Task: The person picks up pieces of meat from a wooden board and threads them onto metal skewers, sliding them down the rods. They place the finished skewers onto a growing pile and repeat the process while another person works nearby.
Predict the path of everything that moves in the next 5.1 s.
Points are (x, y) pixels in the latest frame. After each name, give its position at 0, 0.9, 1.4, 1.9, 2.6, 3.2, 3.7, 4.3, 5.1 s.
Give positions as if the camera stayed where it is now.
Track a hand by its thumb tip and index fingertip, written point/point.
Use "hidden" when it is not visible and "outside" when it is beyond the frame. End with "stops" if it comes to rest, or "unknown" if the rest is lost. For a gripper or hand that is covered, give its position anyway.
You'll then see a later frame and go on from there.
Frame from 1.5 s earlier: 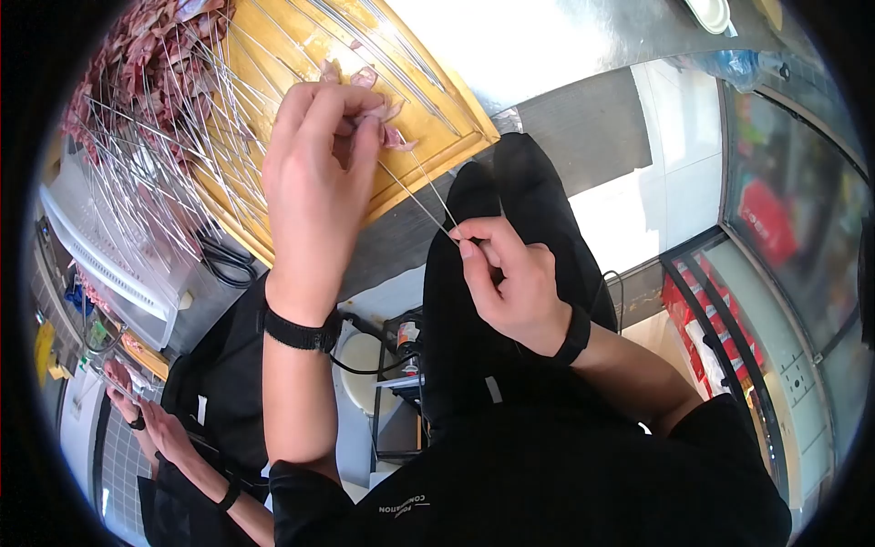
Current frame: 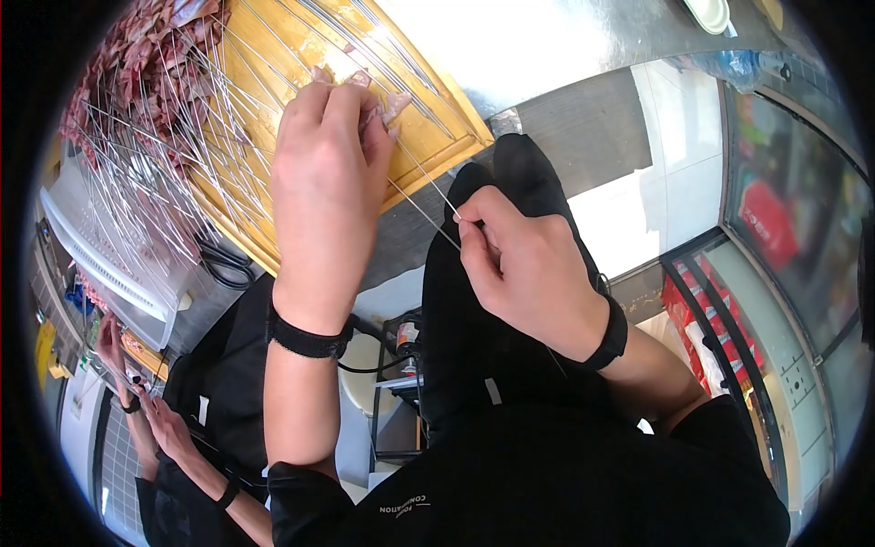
pair of metal skewers with meat: (413, 181) (398, 153) (401, 149) (396, 143) (433, 154) (429, 156) (425, 157) (426, 156) (425, 142)
piece of raw meat: (358, 85) (339, 103) (340, 106) (341, 104) (367, 110) (355, 116) (357, 121) (355, 122) (354, 111)
left hand: (374, 116)/(365, 110) (343, 114)/(334, 100) (347, 101)/(334, 97) (348, 102)/(334, 99) (365, 106)/(353, 94) (362, 109)/(352, 94) (361, 119)/(354, 92) (362, 110)/(354, 102) (346, 110)/(341, 98)
right hand: (466, 234)/(471, 224) (456, 228)/(459, 214) (468, 197)/(474, 180) (454, 164)/(465, 149) (490, 211)/(492, 200) (494, 192)/(488, 183) (484, 193)/(486, 180) (494, 189)/(491, 181) (506, 170)/(496, 164)

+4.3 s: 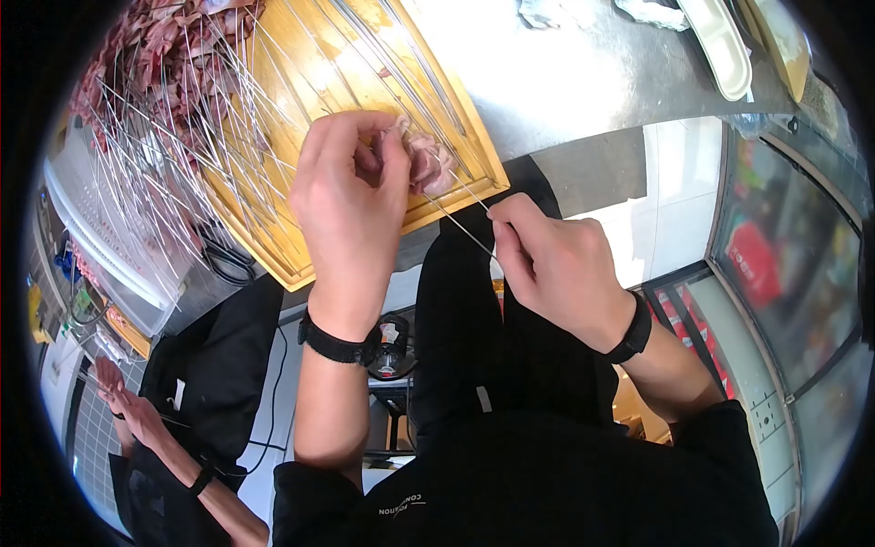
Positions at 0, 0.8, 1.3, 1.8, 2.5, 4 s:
pair of metal skewers with meat: (446, 193) (447, 179) (443, 180) (426, 163) (415, 293) (189, 403)
piece of raw meat: (380, 148) (380, 135) (375, 144) (382, 140) (301, 276) hidden
left hand: (388, 137)/(383, 128) (373, 134)/(369, 120) (380, 140)/(374, 129) (381, 143)/(382, 124) (221, 266)/(367, 168) (97, 427)/(68, 371)
right hand: (503, 230)/(503, 223) (517, 214)/(509, 208) (512, 224)/(521, 215) (469, 186)/(464, 178) (500, 352)/(477, 346) (106, 341)/(140, 372)

